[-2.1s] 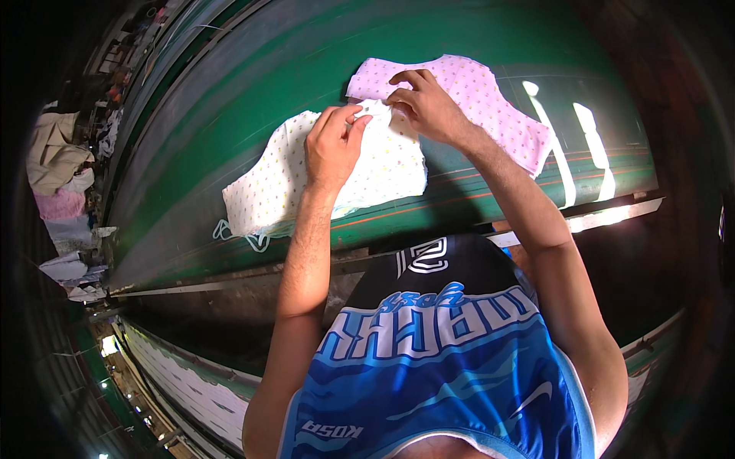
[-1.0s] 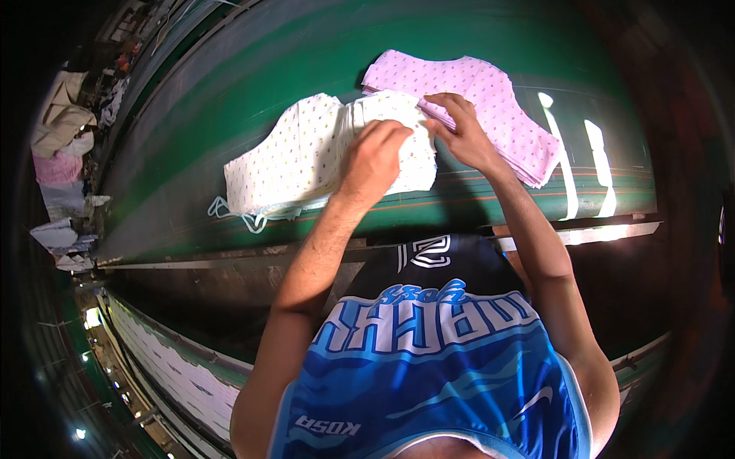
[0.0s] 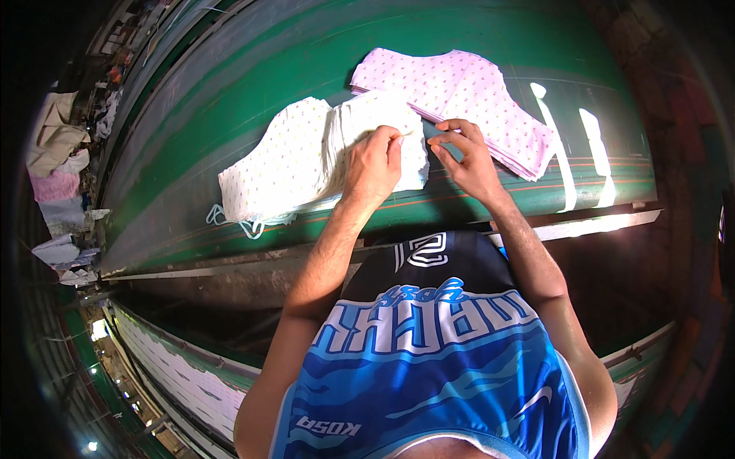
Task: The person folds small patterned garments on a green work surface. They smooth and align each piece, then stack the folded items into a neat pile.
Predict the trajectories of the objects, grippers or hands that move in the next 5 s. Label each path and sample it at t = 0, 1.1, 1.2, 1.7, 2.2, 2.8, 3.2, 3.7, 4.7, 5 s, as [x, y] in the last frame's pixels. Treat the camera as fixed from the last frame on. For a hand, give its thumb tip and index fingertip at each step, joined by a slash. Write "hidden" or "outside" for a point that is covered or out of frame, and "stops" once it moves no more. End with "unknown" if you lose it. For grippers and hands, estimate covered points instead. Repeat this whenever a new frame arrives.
left hand: [397, 140]/[395, 135] [352, 113]/[358, 99] [353, 114]/[358, 99] [357, 121]/[355, 106] [396, 134]/[396, 127] [397, 153]/[400, 145] [397, 149]/[398, 142] [396, 146]/[395, 134] [377, 129]/[377, 109] [381, 127]/[372, 107]
right hand: [435, 150]/[434, 141] [421, 151]/[424, 145] [420, 149]/[422, 141] [376, 108]/[377, 101] [368, 101]/[366, 89] [423, 132]/[423, 123] [417, 154]/[410, 136] [424, 125]/[414, 120] [363, 94]/[359, 83] [408, 101]/[409, 95]

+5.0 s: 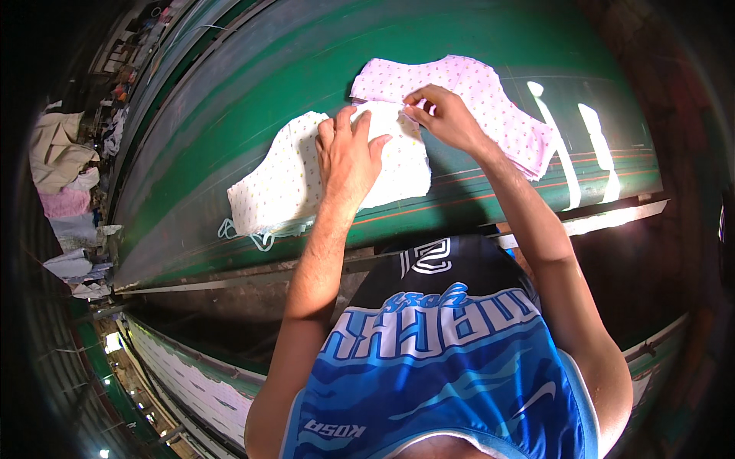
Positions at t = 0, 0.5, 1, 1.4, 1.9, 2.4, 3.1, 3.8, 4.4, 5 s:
left hand: [380, 138]/[371, 119] [412, 162]/[408, 160] [406, 153]/[403, 144] [418, 155]/[402, 136] [372, 126]/[375, 117] [349, 126]/[350, 115] [409, 169]/[403, 163] [405, 158]/[396, 138] [383, 149]/[374, 118] [383, 150]/[376, 136]
right hand: [405, 110]/[407, 104] [433, 155]/[434, 150] [421, 145]/[413, 138] [417, 140]/[414, 135] [412, 157]/[411, 114] [414, 162]/[411, 114] [431, 157]/[428, 145] [409, 150]/[410, 140] [360, 116]/[361, 110] [409, 133]/[410, 126]

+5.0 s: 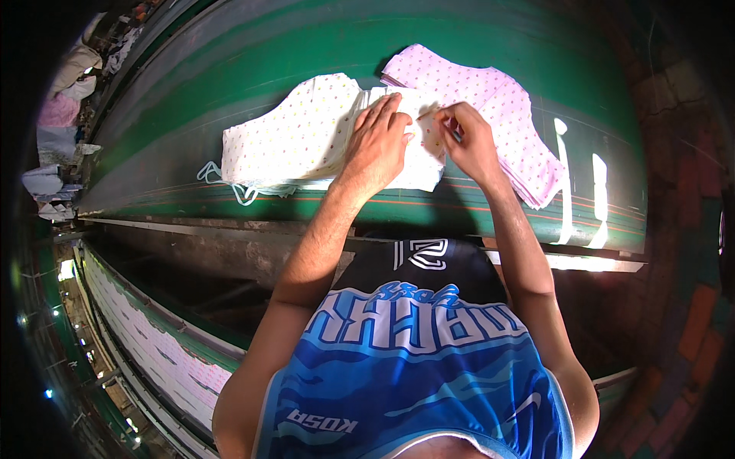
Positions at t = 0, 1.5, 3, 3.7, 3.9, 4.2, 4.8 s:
stack of white dotted fabric pieces: [334, 138] [342, 135] [342, 137] [342, 136] [343, 136] [346, 139] [351, 139]
left hand: [405, 135]/[403, 119] [407, 133]/[412, 131] [392, 99]/[395, 87] [430, 160]/[424, 143] [428, 150]/[422, 142] [423, 136]/[420, 134] [429, 160]/[429, 151]
right hand: [436, 127]/[439, 120] [391, 100]/[384, 88] [405, 91]/[403, 83] [401, 90]/[407, 84] [421, 86]/[422, 85] [440, 154]/[442, 133] [393, 95]/[398, 89]

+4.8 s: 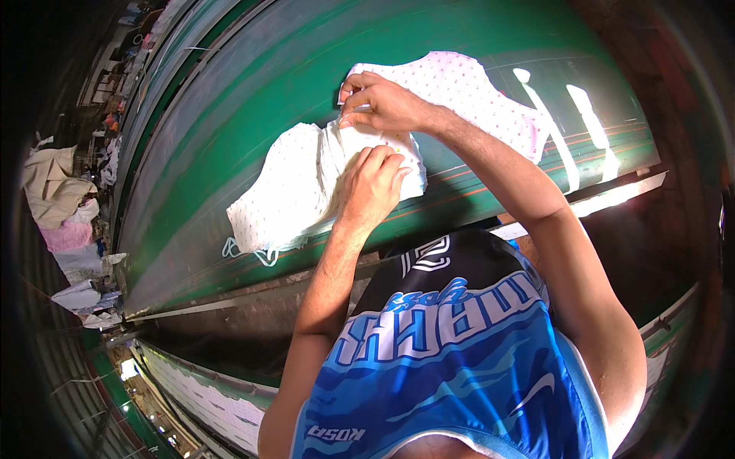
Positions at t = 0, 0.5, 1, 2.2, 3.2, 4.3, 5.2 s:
left hand: [402, 169]/[399, 161] [393, 165]/[391, 158] [380, 155]/[373, 136] [345, 137]/[347, 121] [385, 152]/[380, 140] [346, 128]/[339, 116] [387, 166]/[387, 146]
right hand: [343, 126]/[347, 118] [349, 111]/[350, 106] [404, 158]/[394, 132] [411, 158]/[407, 151] [411, 141]/[408, 135] [373, 99]/[373, 96] [396, 158]/[393, 148]

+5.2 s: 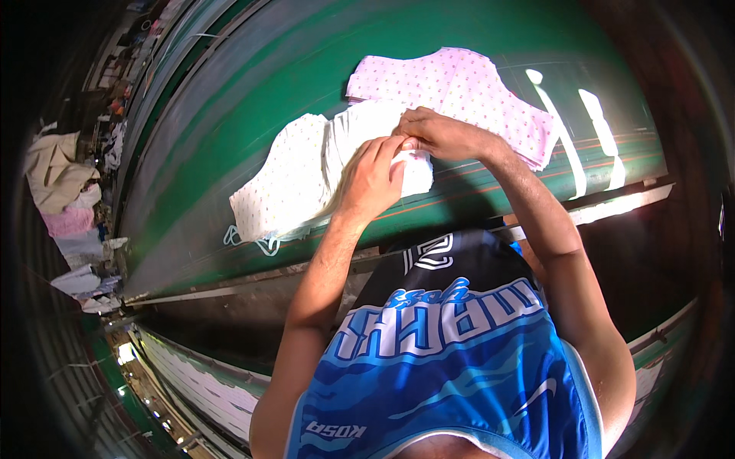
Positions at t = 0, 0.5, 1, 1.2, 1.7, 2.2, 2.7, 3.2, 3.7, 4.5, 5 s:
stack of white dotted fabric pieces: [331, 172] [328, 170] [326, 171] [326, 169] [328, 171] [324, 170] [325, 170] [323, 170] [316, 175] stops
left hand: [392, 157]/[393, 137] [380, 135]/[379, 120] [377, 140]/[375, 129] [399, 161]/[398, 148] [405, 159]/[400, 145] [419, 156]/[410, 147] [403, 145]/[398, 146] [379, 114]/[376, 114] [355, 107]/[348, 110] [365, 124]/[371, 117] [363, 123]/[368, 115]
right hand: [402, 150]/[399, 140] [398, 153]/[396, 113] [410, 129]/[386, 110] [432, 139]/[397, 114] [422, 137]/[414, 127] [428, 142]/[427, 136] [419, 157]/[419, 144] [429, 159]/[423, 153] [417, 131]/[415, 122] [403, 88]/[409, 88] [406, 117]/[412, 118]

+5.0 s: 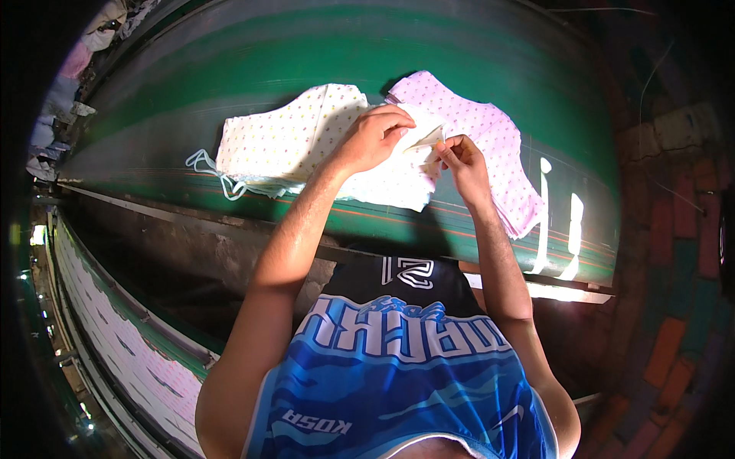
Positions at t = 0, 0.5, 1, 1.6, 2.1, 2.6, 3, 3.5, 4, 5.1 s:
left hand: [404, 128]/[410, 124] [419, 145]/[416, 109] [401, 119]/[401, 101] [423, 164]/[424, 158] [402, 122]/[397, 104] [409, 129]/[405, 126] [408, 131]/[409, 127] [399, 128]/[410, 120] [407, 133]/[374, 91] [353, 174]/[332, 136]
right hand: [438, 145]/[441, 148] [423, 123]/[420, 115] [407, 113]/[405, 107] [417, 108]/[419, 97] [410, 129]/[412, 90] [435, 144]/[438, 134] [443, 140]/[445, 132] [446, 124]/[447, 119] [432, 132]/[432, 110] [409, 112]/[398, 96]

